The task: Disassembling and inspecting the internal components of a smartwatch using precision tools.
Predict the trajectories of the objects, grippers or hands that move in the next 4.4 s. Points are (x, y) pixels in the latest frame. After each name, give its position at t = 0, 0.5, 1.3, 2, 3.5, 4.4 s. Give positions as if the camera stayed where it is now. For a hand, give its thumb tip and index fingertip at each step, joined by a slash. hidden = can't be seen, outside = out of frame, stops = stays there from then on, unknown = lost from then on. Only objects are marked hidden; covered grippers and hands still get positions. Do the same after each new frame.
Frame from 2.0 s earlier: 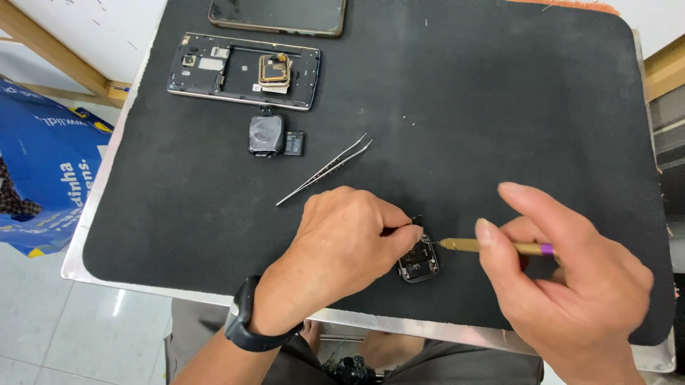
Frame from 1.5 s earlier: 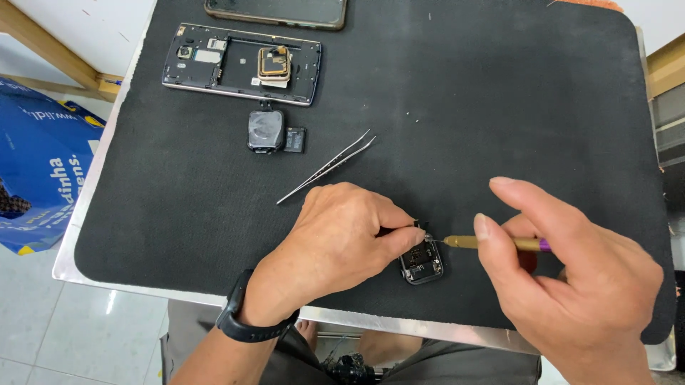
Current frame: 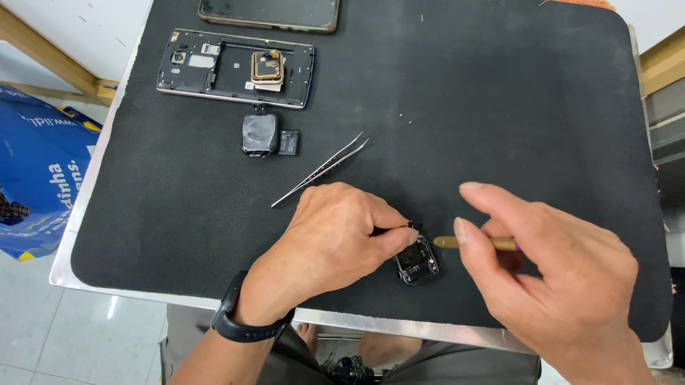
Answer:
gold precision screwdriver: (495, 244) (469, 225) (469, 245) (485, 242) (483, 242) (510, 243)
left hand: (406, 228)/(366, 245) (437, 288)/(399, 244) (406, 282)/(420, 233) stops
right hand: (475, 205)/(473, 197) (445, 208)/(439, 183) (466, 228)/(434, 212) (479, 224)/(451, 204) (477, 227)/(449, 198) (501, 219)/(484, 192)

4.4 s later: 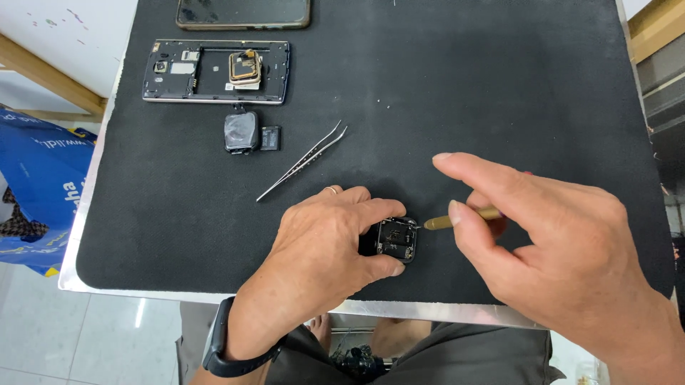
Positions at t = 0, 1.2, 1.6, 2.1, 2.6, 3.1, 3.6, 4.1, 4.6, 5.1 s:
gold precision screwdriver: (479, 215) (505, 212) (487, 87) (471, 78) (469, 81) (463, 86) (462, 85) (460, 86) (465, 83) (497, 95)
curved metal tweezers: (305, 161) (305, 161) (305, 161) (319, 147) (349, 128) (380, 111) (378, 110) (373, 106) (340, 108) (313, 122)
left hand: (392, 263)/(400, 216) (394, 264)/(399, 216) (384, 216)/(384, 159) (317, 152)/(306, 153) (356, 124)/(343, 135) (361, 120)/(348, 143) (364, 119)/(349, 141) (356, 117)/(341, 139) (335, 119)/(318, 128) (314, 139)/(301, 167)
right hand: (472, 192)/(448, 166) (501, 182)/(481, 152) (503, 67)/(508, 2) (486, 61)/(493, 10) (483, 65)/(490, 11) (473, 67)/(482, 17) (474, 70)/(482, 17) (472, 70)/(482, 18) (479, 66)/(486, 17) (513, 62)/(520, 24)

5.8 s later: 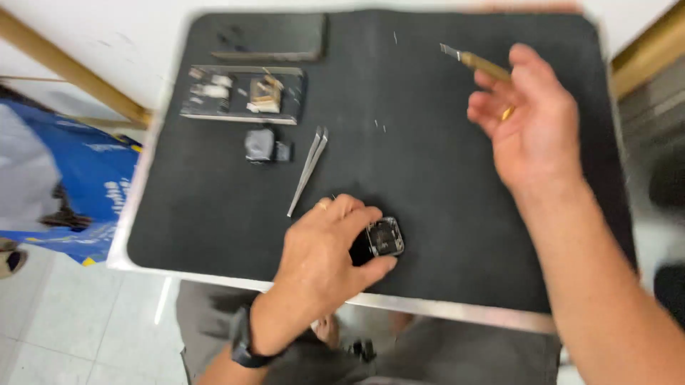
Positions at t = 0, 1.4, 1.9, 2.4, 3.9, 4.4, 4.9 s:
gold precision screwdriver: (487, 67) (419, 250) (410, 244) (412, 244) hidden hidden hidden
open smartwatch case: (385, 237) (381, 253) stops
left hand: (388, 260)/(378, 218) (378, 276)/(376, 231) (378, 275)/(379, 232) (378, 274)/(380, 232) (377, 279)/(381, 236) (377, 275)/(375, 246) (377, 275)/(377, 245)
right hand: (516, 75)/(509, 57) (434, 231)/(444, 259) (424, 230)/(430, 249) (433, 228)/(426, 244) (366, 211)/(358, 210) (361, 201)/(333, 201) (363, 208)/(328, 200)

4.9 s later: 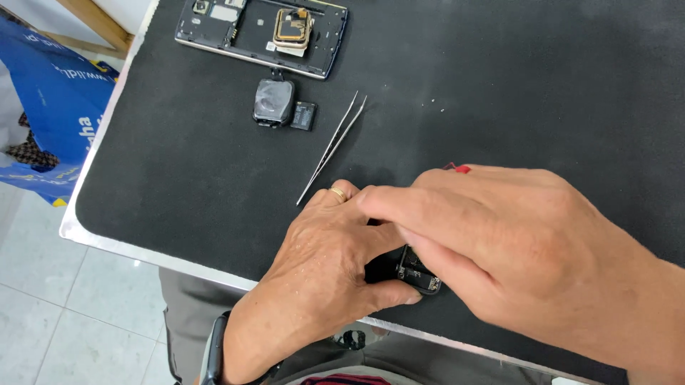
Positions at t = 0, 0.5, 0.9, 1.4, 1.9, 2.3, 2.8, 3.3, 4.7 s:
left hand: (408, 295)/(414, 257) (411, 294)/(414, 257) (411, 296)/(414, 253) (412, 295)/(419, 249) (412, 296)/(415, 252) (412, 296)/(425, 242) (414, 296)/(407, 258) (410, 296)/(390, 250) (418, 297)/(426, 237)
right hand: (420, 219)/(366, 205) (417, 215)/(371, 206) (413, 202)/(381, 205) (417, 216)/(375, 215) (419, 221)/(377, 214) (427, 219)/(381, 211) (415, 218)/(389, 207) (432, 224)/(373, 224) (438, 226)/(384, 210)

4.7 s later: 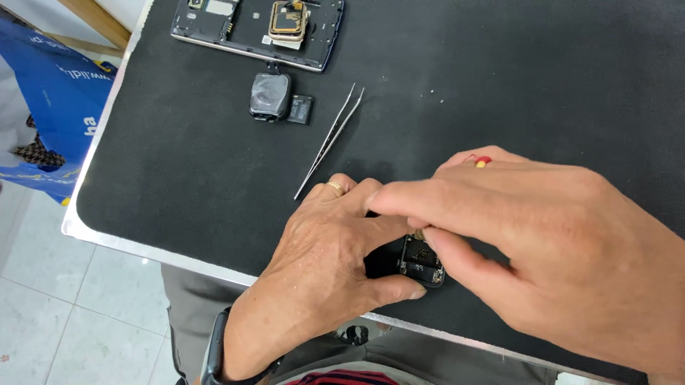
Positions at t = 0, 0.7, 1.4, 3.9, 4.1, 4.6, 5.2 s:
gold precision screwdriver: (426, 231) (437, 229) (447, 227) (651, 161) (665, 148) (659, 75) (642, 63)
tiny metal watch bracket: hidden hidden hidden (447, 206) (444, 208) (437, 199) (433, 168)
left hand: (418, 291)/(426, 230) (416, 289)/(427, 228) (416, 289)/(431, 224) (453, 215)/(456, 216) (452, 217)/(451, 227) (444, 212)/(443, 224) (433, 177)/(429, 198)
right hand: (436, 217)/(379, 202) (437, 217)/(386, 200) (444, 213)/(387, 197) (564, 162)/(563, 65) (574, 152)/(574, 47) (602, 83)/outside (604, 77)/(558, 6)

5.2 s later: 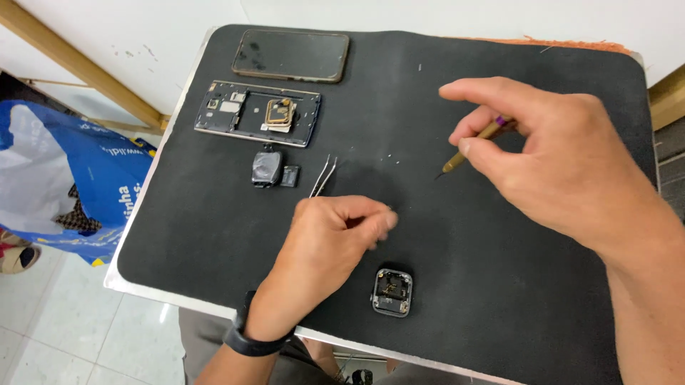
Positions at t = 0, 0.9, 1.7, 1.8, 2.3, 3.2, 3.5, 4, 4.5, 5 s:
gold precision screwdriver: (479, 138) (491, 139) (498, 138) (497, 138) (503, 134) (482, 159) (446, 166) (460, 175) stops
tiny metal watch bracket: (390, 210) (403, 194) (393, 203) (392, 202) (389, 197) (339, 222) (348, 229) (358, 232) (369, 231) (370, 233)
left hand: (390, 217)/(390, 233) (394, 195)/(391, 197) (401, 217)/(407, 229) (401, 217)/(407, 230) (396, 211)/(402, 221) (341, 226)/(358, 234) (346, 231)/(360, 239) (349, 239)/(371, 239) (369, 249)/(364, 209) (367, 243)/(371, 237)
right hand: (483, 141)/(445, 99) (483, 144)/(466, 117) (496, 125)/(488, 108) (496, 124)/(488, 108) (499, 120)/(494, 106) (493, 159)/(487, 148) (451, 162)/(451, 164) (373, 245)/(373, 265) (384, 234)/(392, 259) (383, 238)/(383, 269)

